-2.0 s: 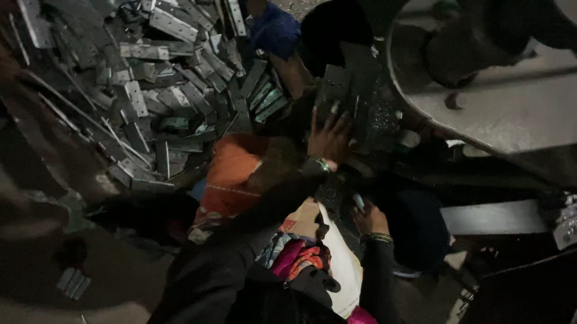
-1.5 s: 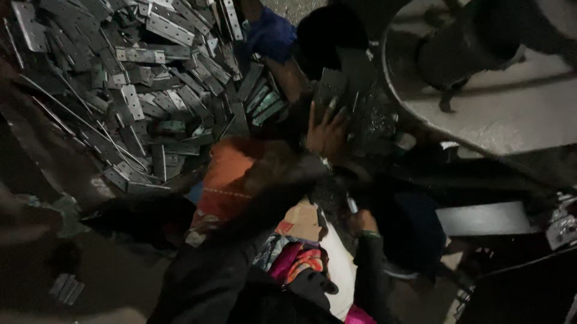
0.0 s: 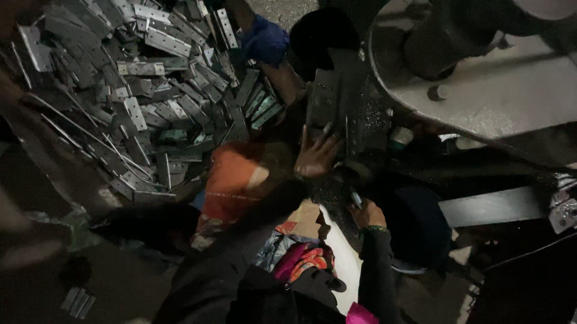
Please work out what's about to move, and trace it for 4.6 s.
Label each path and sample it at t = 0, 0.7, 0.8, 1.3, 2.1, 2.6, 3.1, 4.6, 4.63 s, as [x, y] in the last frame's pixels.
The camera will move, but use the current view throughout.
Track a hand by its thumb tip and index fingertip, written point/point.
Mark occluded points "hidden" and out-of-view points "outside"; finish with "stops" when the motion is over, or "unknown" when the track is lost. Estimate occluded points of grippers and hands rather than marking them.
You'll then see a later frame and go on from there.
shiny metal lever handle: [356, 199] [357, 199] [358, 199] [362, 200] [358, 203] [355, 203] [353, 204] [369, 199] [370, 199]
steel hinge: [322, 119] [324, 117] [324, 117] [326, 107] [326, 99] [326, 95] [327, 91] hidden hidden
left hand: [342, 162]/[344, 140] [357, 156]/[357, 144] [355, 158]/[354, 138] [344, 139]/[347, 116] [345, 137]/[343, 117] [344, 130]/[347, 111] [345, 122]/[344, 104] [212, 113]/[216, 96] [211, 113]/[215, 97]
right hand: [351, 205]/[358, 199] [350, 203]/[357, 200] [350, 203]/[358, 201] [352, 201]/[363, 197] [354, 209]/[363, 211] [349, 208]/[360, 212] [348, 205]/[358, 209] [360, 203]/[369, 205] [360, 203]/[369, 205]

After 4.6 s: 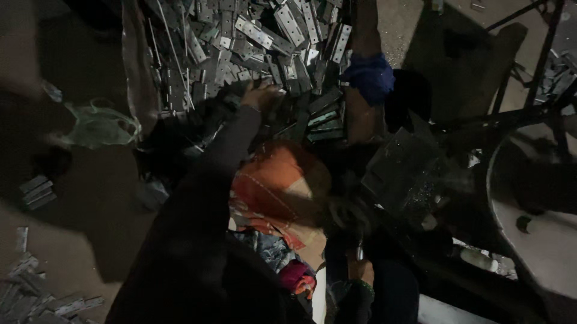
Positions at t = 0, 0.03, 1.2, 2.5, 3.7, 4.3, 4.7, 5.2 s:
shiny metal lever handle: [360, 253] [360, 253] [353, 249] [347, 247] [345, 246] [346, 249] [339, 249] [349, 248]
steel hinge: hidden hidden [274, 92] [383, 158] [389, 148] [391, 145] [392, 140] [380, 157]
left hand: [280, 102]/[292, 90] [279, 101]/[290, 90] [291, 113]/[293, 107] [379, 194]/[391, 180] [387, 192]/[395, 173] [390, 184]/[396, 165] [397, 177]/[400, 160] [376, 196]/[388, 182]
right hand: [350, 251]/[356, 258] [350, 251]/[356, 257] [346, 249]/[351, 253] [340, 248]/[346, 252] [339, 246]/[346, 249] [339, 249]/[346, 252] [330, 246]/[338, 249] [342, 250]/[349, 251]

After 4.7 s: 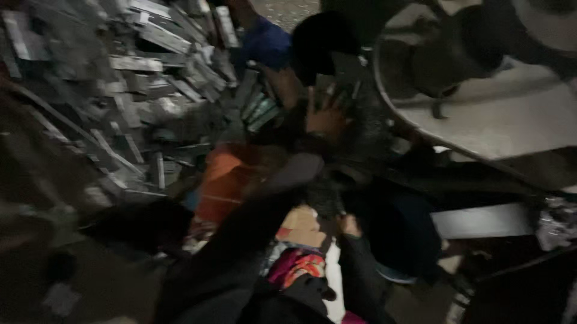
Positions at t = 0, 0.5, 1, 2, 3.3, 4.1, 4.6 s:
shiny metal lever handle: [342, 211] [349, 206] [349, 203] [346, 208] [345, 207] [349, 207] [354, 206]
steel hinge: [328, 89] [324, 111] [324, 108] [325, 102] [328, 102] [328, 95] hidden
left hand: [350, 121]/[346, 104] [340, 149]/[343, 130] [348, 137]/[348, 129] [347, 138]/[347, 119] [346, 141]/[344, 123] [346, 126]/[342, 112] [349, 118]/[350, 105]
right hand: [332, 213]/[341, 212] [343, 211]/[351, 208] [342, 207]/[352, 207] [337, 211]/[346, 209] [338, 210]/[345, 209] [344, 214]/[349, 214] [348, 209]/[353, 210]

